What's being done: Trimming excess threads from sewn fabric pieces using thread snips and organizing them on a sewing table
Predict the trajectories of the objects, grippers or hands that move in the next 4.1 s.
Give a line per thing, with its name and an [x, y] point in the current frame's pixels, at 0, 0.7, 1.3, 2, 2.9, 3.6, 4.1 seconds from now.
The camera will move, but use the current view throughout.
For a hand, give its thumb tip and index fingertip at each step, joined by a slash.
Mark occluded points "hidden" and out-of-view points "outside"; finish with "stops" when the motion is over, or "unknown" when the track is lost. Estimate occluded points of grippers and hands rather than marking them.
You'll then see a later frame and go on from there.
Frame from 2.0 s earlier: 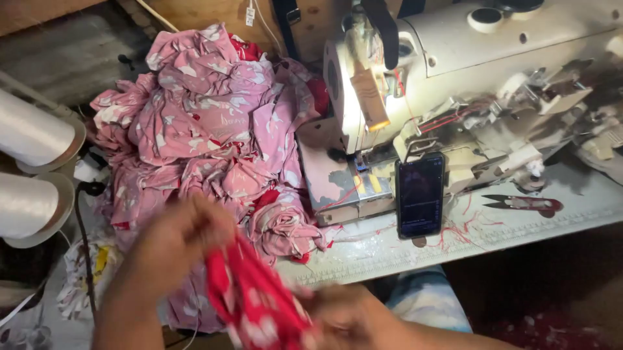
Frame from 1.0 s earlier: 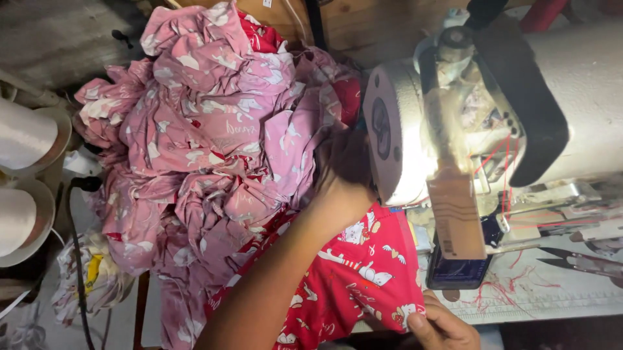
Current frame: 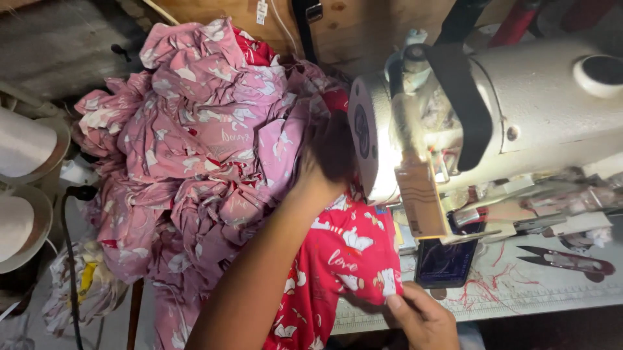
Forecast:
red printed shirt with pink reverse: [329, 264] [326, 248] [323, 253] [342, 292] [323, 275] [320, 277] [337, 282]
left hand: [353, 146]/[352, 130] [332, 125]/[325, 122] [316, 145]/[314, 151] [302, 338]/[289, 280] [242, 312]/[244, 289] [260, 322]/[268, 314] [235, 340]/[246, 324]
right hand: [391, 300]/[387, 289] [396, 267]/[388, 267] [397, 267]/[388, 267] [423, 340]/[418, 345] [395, 299]/[392, 293] [389, 279]/[387, 278] [405, 290]/[398, 284]

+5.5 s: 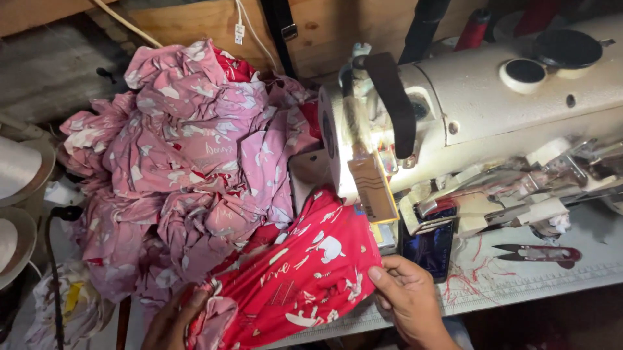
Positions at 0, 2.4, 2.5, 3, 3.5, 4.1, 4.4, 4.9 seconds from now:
red printed shirt with pink reverse: [297, 277] [286, 223] [281, 230] [248, 261] [249, 262] [255, 271] [263, 276] [263, 282]
red-handled thread snips: [540, 254] [540, 254] [540, 254] [530, 244] [350, 241] [371, 277] [390, 264] [396, 296]
left hand: [195, 323]/[199, 294] [296, 179]/[289, 155] [284, 183]/[282, 176] [321, 265]/[304, 257] [303, 253]/[299, 258] [311, 265]/[308, 271] [327, 281]/[319, 288] [337, 289]/[343, 281]
right hand: [371, 275]/[367, 272] [572, 302]/[581, 250] [557, 273]/[554, 251] [536, 241]/[526, 221] [348, 243]/[356, 225] [357, 272]/[366, 240] [356, 257]/[355, 261] [377, 294]/[375, 258]

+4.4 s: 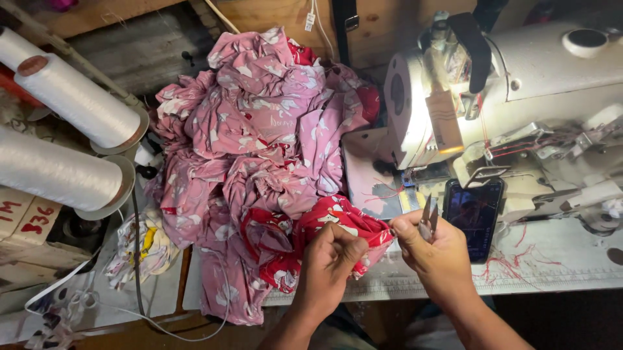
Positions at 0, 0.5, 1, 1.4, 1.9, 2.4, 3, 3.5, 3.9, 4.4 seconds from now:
red-handled thread snips: [428, 224] [429, 252] [416, 257] [421, 260] [415, 263] [431, 272] [438, 289] [420, 279] [441, 256] [431, 286]
left hand: [365, 241]/[356, 249] [375, 245]/[380, 241] [366, 235]/[372, 242] [368, 247]/[374, 252] [373, 251]/[373, 252] [368, 247]/[360, 251] [367, 263]/[372, 268] [371, 247]/[367, 258] [370, 233]/[371, 239] [363, 248]/[369, 257]
right hand: [392, 227]/[391, 232] [410, 261]/[410, 232] [403, 261]/[413, 243] [409, 261]/[413, 249] [402, 267]/[407, 257] [408, 266]/[406, 268] [403, 272]/[410, 252] [382, 277]/[399, 259] [409, 260]/[406, 260] [422, 292]/[430, 263]

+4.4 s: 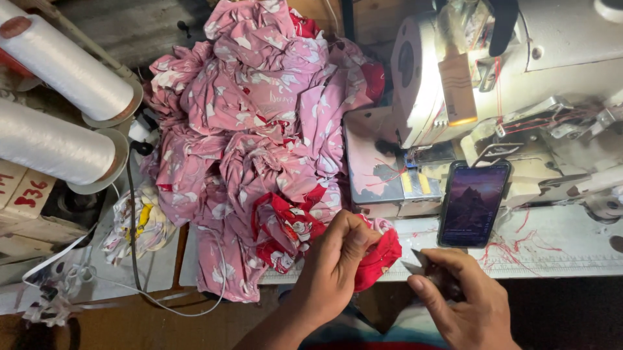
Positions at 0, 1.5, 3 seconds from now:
red-handled thread snips: [430, 271] [430, 283] [471, 296]
left hand: [363, 231]/[369, 241] [375, 256]/[374, 263] [353, 279]/[354, 268]
right hand: [421, 277]/[431, 249] [401, 284]/[420, 262] [455, 290]/[455, 277]

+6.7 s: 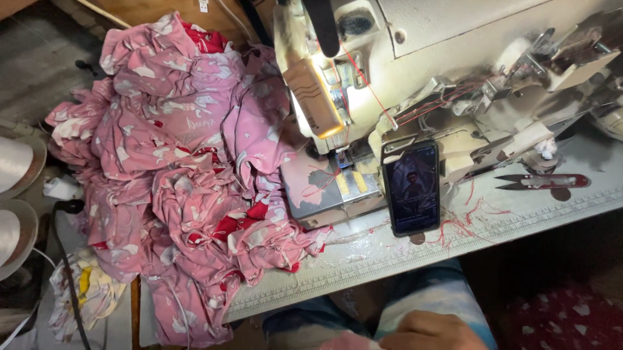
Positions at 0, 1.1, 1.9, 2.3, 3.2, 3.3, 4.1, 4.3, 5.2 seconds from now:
red-handled thread snips: [545, 182] [545, 182] [398, 294] [452, 252] [540, 189] stops
pink inside-out shirt with red neckline: [349, 341] [248, 224] [243, 225] [236, 232] [250, 228] [250, 229] [241, 222] [240, 226] [241, 228]
left hand: [99, 317]/[98, 279] [398, 281]/[388, 282] [368, 277]/[371, 274] [369, 284]/[371, 284] [393, 340]/[360, 331] [379, 331]/[353, 332] [315, 324]/[317, 317] [340, 342]/[334, 320] [308, 315]/[318, 320]
right hand: [390, 348]/outside [468, 257]/[461, 245] [393, 293]/[387, 281] [442, 253]/[446, 242] [376, 325]/[385, 321] [377, 319]/[383, 322] [348, 321]/[358, 328] [348, 313]/[362, 331] [362, 345]/[351, 326]

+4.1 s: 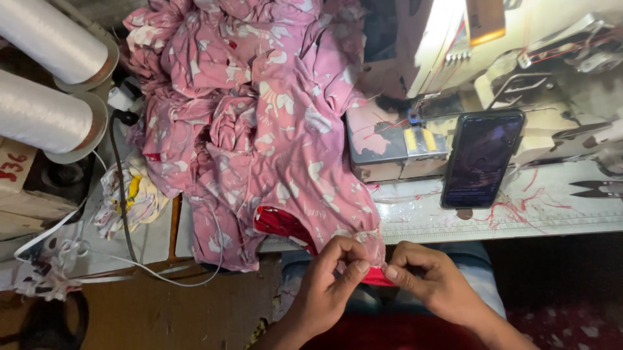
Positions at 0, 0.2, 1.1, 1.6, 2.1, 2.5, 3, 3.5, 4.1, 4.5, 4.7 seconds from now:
pink inside-out shirt with red neckline: [302, 156] [302, 158] [303, 159] [302, 155] [295, 148] [288, 130] [292, 127] [292, 119] [294, 117] [292, 115] [294, 110]
left hand: [364, 262]/[364, 257] [384, 284]/[384, 262] [354, 254]/[373, 255] [377, 267]/[385, 250] [378, 211]/[380, 210] [395, 103]/[389, 108] [403, 96]/[403, 79] [400, 100]/[402, 77] [388, 86]/[388, 74] [389, 110]/[396, 99] [393, 102]/[389, 106]
right hand: [386, 271]/[394, 280] [392, 262]/[400, 282] [402, 292]/[394, 274] [405, 274]/[398, 253] [416, 238]/[409, 223] [421, 155]/[420, 192] [428, 166]/[411, 184] [423, 154]/[426, 143] [425, 163]/[428, 136] [456, 148]/[461, 180] [447, 144]/[459, 185]

